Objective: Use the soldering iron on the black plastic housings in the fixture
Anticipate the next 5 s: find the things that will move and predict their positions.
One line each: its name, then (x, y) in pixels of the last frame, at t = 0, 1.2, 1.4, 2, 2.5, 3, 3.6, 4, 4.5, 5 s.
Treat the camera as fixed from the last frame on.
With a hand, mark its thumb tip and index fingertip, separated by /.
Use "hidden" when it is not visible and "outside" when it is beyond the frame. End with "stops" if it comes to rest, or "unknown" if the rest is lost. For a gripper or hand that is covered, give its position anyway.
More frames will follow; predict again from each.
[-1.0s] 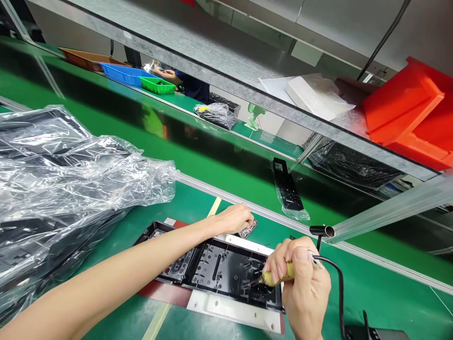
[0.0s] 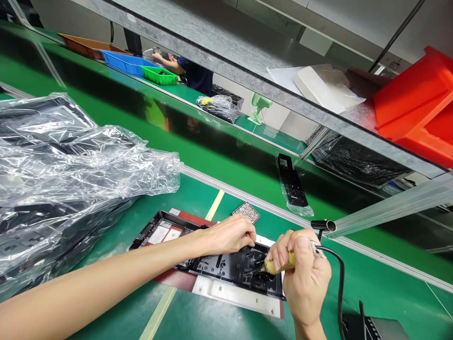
left hand: (251, 240)/(254, 246) (254, 253)/(247, 261) (254, 254)/(248, 259) (241, 253)/(253, 254) (244, 218)/(246, 224) (249, 217)/(250, 225) (235, 226)/(237, 230) (223, 262)/(226, 270) (215, 263)/(228, 266) (231, 232)/(235, 234)
right hand: (298, 236)/(291, 254) (296, 236)/(290, 254) (296, 237)/(290, 255) (296, 236)/(290, 255) (296, 238)/(291, 257) (297, 235)/(291, 255) (294, 237)/(289, 254) (292, 237)/(286, 256) (290, 237)/(284, 265) (292, 238)/(287, 256)

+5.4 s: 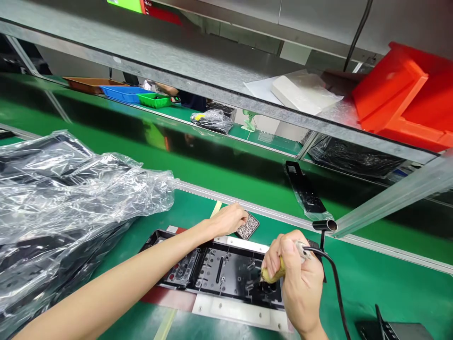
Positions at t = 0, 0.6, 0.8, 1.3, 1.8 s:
left hand: (243, 220)/(243, 226) (243, 220)/(242, 226) (242, 218)/(243, 222) (227, 253)/(228, 260) (229, 258)/(233, 261)

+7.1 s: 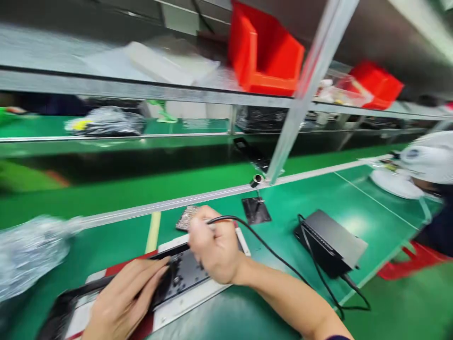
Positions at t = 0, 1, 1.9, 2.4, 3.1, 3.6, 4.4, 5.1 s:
yellow-handled soldering iron: (202, 241) (195, 240) (200, 236) (200, 234) (192, 235) stops
right hand: (185, 221)/(186, 234) (191, 216)/(199, 246) (212, 212)/(194, 238) (220, 208)/(203, 234) (203, 213)/(193, 239) (201, 211)/(196, 241) (198, 211)/(197, 237) (196, 212)/(194, 238)

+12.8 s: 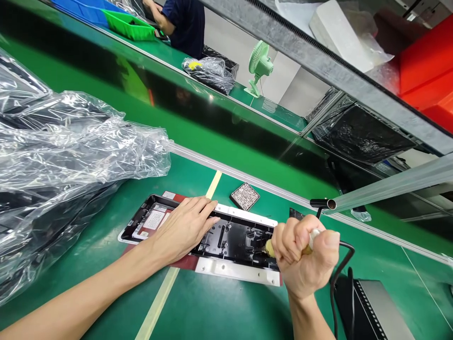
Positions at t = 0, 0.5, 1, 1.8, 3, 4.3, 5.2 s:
yellow-handled soldering iron: (287, 246) (285, 247) (282, 248) (281, 248) (283, 253) (297, 253) (285, 252)
right hand: (333, 225)/(303, 250) (332, 228)/(301, 252) (332, 228)/(300, 252) (327, 228)/(297, 252) (329, 237)/(300, 263) (353, 227)/(331, 263) (332, 230)/(307, 262)

